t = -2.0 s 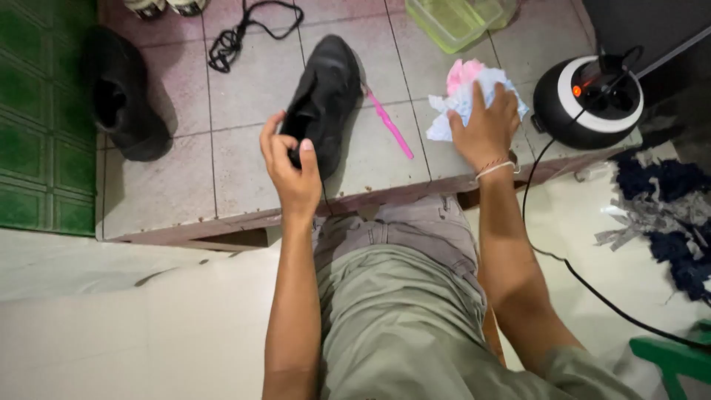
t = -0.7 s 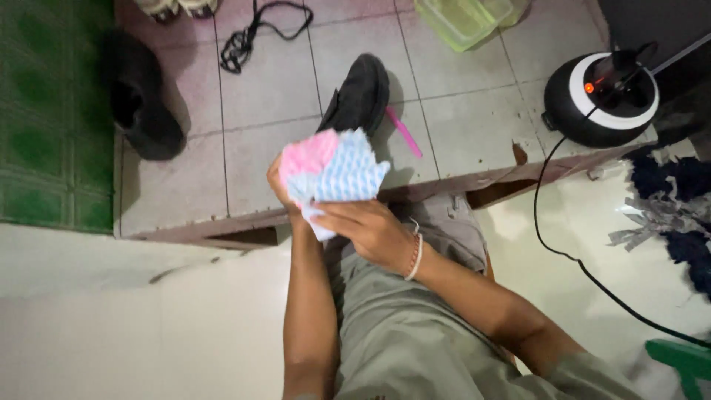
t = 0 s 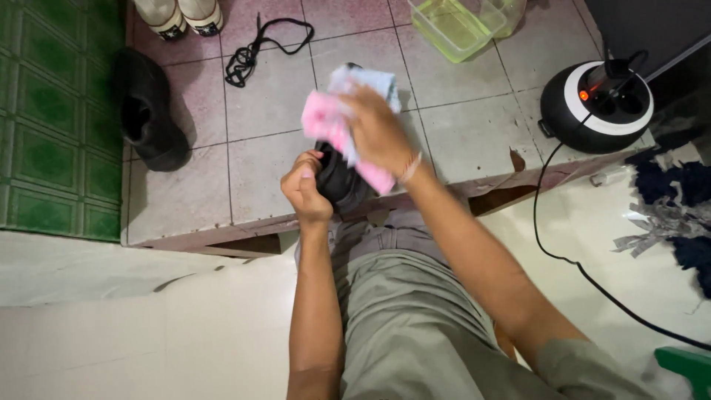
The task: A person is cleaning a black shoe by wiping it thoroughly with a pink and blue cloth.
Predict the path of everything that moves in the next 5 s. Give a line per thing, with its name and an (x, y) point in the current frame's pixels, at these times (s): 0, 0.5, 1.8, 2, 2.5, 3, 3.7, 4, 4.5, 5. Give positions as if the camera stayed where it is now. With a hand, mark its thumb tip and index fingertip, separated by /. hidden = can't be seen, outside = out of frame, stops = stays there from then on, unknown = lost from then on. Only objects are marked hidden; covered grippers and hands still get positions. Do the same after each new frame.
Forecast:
black shoe: (342, 150) (328, 167) (332, 135) (331, 137) (352, 131) (372, 117) (368, 148) (371, 134) (370, 138) (372, 132)
pink and blue cloth: (349, 118) (337, 133) (470, 100) (470, 100) (444, 102) (349, 150) (373, 115) (355, 136) (363, 85) (445, 115)
left hand: (307, 166)/(321, 183) (300, 175)/(304, 189) (292, 178)/(308, 189) (292, 178)/(308, 193) (342, 159)/(324, 175) (332, 144)/(346, 138) (340, 162)/(341, 155) (333, 166)/(324, 131) (347, 165)/(340, 137) (348, 160)/(340, 133)
right hand: (342, 114)/(330, 98) (321, 99)/(306, 95) (395, 39)/(392, 36) (377, 38)/(381, 32) (461, 127)/(457, 107) (348, 189)/(334, 164) (379, 142)/(362, 109) (364, 158)/(347, 133) (375, 85)/(364, 57) (442, 113)/(444, 89)

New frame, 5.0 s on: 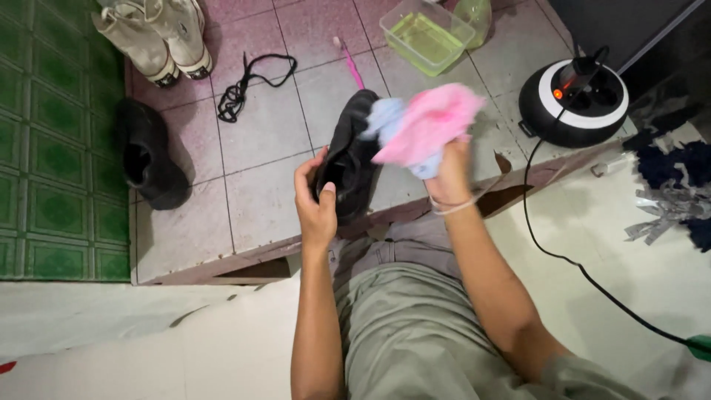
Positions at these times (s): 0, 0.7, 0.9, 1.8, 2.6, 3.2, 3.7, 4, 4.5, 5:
black shoe: (350, 153) (374, 153) (369, 163) (370, 159) (364, 161) (367, 155) (378, 144) (375, 164) (364, 152) (361, 151)
pink and blue cloth: (424, 128) (388, 120) (381, 122) (367, 135) (380, 105) (347, 156) (337, 182) (346, 159) (356, 87) (378, 104)
left hand: (331, 182)/(321, 158) (339, 187)/(350, 164) (368, 205)/(376, 179) (388, 208)/(393, 186) (378, 202)/(385, 181) (388, 222)/(377, 209) (388, 222)/(366, 232) (398, 220)/(383, 216) (366, 207)/(372, 198) (366, 203)/(367, 192)
right hand: (417, 128)/(415, 106) (414, 136)/(394, 94) (416, 141)/(375, 105) (402, 138)/(347, 149) (392, 141)/(375, 113) (363, 172)/(332, 161) (358, 208)/(328, 205) (381, 161)/(342, 154) (388, 94)/(371, 63) (395, 128)/(387, 117)

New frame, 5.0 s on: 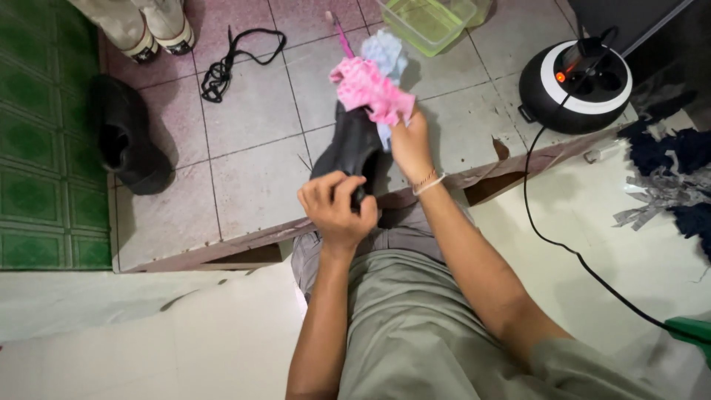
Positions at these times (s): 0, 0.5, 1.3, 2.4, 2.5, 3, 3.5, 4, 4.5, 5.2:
black shoe: (355, 139) (321, 128) (320, 131) (322, 106) (328, 102) (347, 137) (326, 143) (319, 176) (313, 162) (317, 174)
pink and blue cloth: (373, 87) (388, 112) (329, 144) (428, 128) (424, 126) (446, 86) (306, 178) (319, 118) (280, 223) (320, 114)
left hand: (360, 193)/(362, 182) (298, 182)/(298, 171) (291, 165)/(318, 175) (291, 118)/(304, 128) (309, 119)/(314, 117) (333, 149)/(326, 152) (285, 192)/(304, 188) (285, 188)/(293, 209) (268, 196)/(274, 204) (275, 188)/(282, 205)
right hand: (391, 114)/(383, 102) (403, 127)/(401, 111) (345, 168)/(324, 147) (451, 138)/(458, 91) (420, 167)/(423, 109) (465, 100)/(457, 100) (334, 203)/(320, 188) (349, 131)/(335, 107) (302, 240)/(280, 239) (349, 119)/(332, 103)

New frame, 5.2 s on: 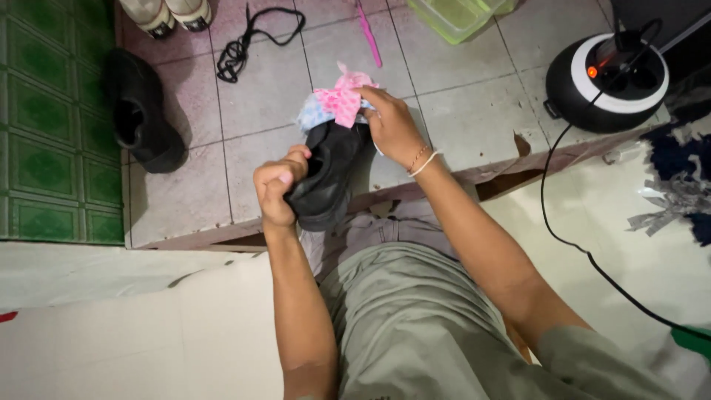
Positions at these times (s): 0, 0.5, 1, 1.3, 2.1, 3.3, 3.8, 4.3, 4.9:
black shoe: (332, 164) (334, 159) (342, 152) (346, 152) (351, 143) (349, 133) (356, 132) (349, 136) (344, 148)
pink and blue cloth: (338, 102) (346, 139) (349, 149) (366, 98) (348, 159) (450, 85) (332, 141) (368, 90) (415, 90)
left hand: (289, 177)/(295, 194) (275, 154)/(287, 175) (307, 177)/(286, 157) (302, 173)/(302, 155) (300, 176)/(298, 159) (319, 169)/(335, 170) (324, 179)/(332, 184) (316, 175)/(331, 172) (320, 191)/(330, 177)
right hand: (367, 109)/(351, 92) (372, 152)/(348, 141) (371, 155)/(348, 147) (394, 102)/(373, 80) (386, 166)/(361, 148) (446, 109)/(447, 91) (334, 163)/(313, 154) (391, 103)/(376, 81) (448, 114)/(445, 95)

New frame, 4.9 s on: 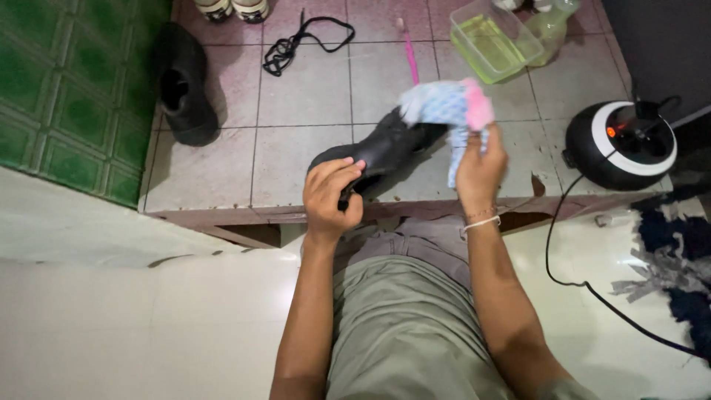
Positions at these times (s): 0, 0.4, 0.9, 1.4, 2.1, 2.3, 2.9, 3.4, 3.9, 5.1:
black shoe: (381, 149) (383, 148) (377, 162) (385, 155) (383, 153) (382, 153) (403, 133) (389, 136) (375, 138) (383, 135)
pink and blue cloth: (451, 111) (360, 140) (413, 119) (451, 129) (444, 133) (433, 125) (336, 160) (435, 94) (424, 112) (387, 137)
left hand: (348, 185)/(362, 173) (345, 181)/(344, 180) (340, 187)/(336, 186) (331, 159)/(345, 163) (351, 159)/(314, 131) (351, 160)/(313, 133) (349, 178)/(323, 136) (338, 167)/(348, 121) (330, 151)/(342, 132) (355, 145)/(347, 163)
right hand: (477, 139)/(477, 122) (368, 166)/(352, 153) (439, 142)/(414, 124) (473, 146)/(467, 123) (457, 151)/(449, 130) (442, 144)/(429, 126) (349, 172)/(324, 163) (455, 110)/(435, 88) (451, 139)/(428, 114) (404, 166)/(395, 141)

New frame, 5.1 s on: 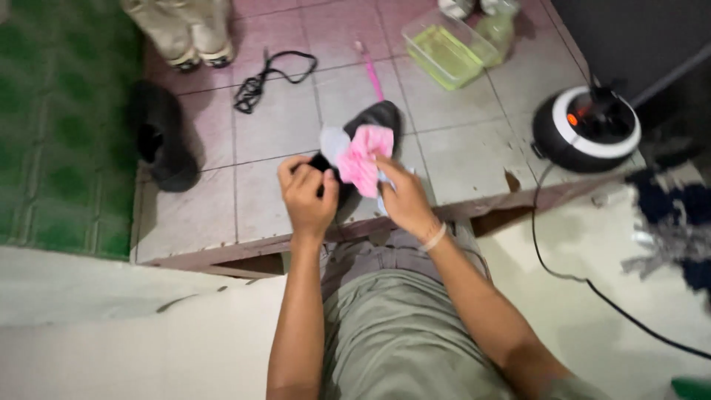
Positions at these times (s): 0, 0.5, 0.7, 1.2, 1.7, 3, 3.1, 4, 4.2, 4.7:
pink and blue cloth: (360, 157) (331, 127) (312, 150) (322, 153) (330, 152) (350, 121) (342, 126) (363, 124) (339, 152) (348, 146)
left hand: (327, 170)/(324, 188) (319, 172)/(329, 166) (317, 173)/(312, 169) (306, 173)/(306, 185) (326, 181)/(307, 177) (319, 189)/(298, 178) (321, 191)/(299, 179) (325, 190)/(296, 170) (315, 200)/(302, 170) (332, 200)/(319, 185)
right hand: (381, 181)/(367, 159) (347, 138)/(331, 136) (321, 169)/(310, 166) (329, 179)/(320, 165) (337, 180)/(327, 160) (355, 125)/(349, 114) (344, 139)/(337, 127) (361, 130)/(354, 120) (336, 165)/(329, 155) (364, 153)/(355, 135)

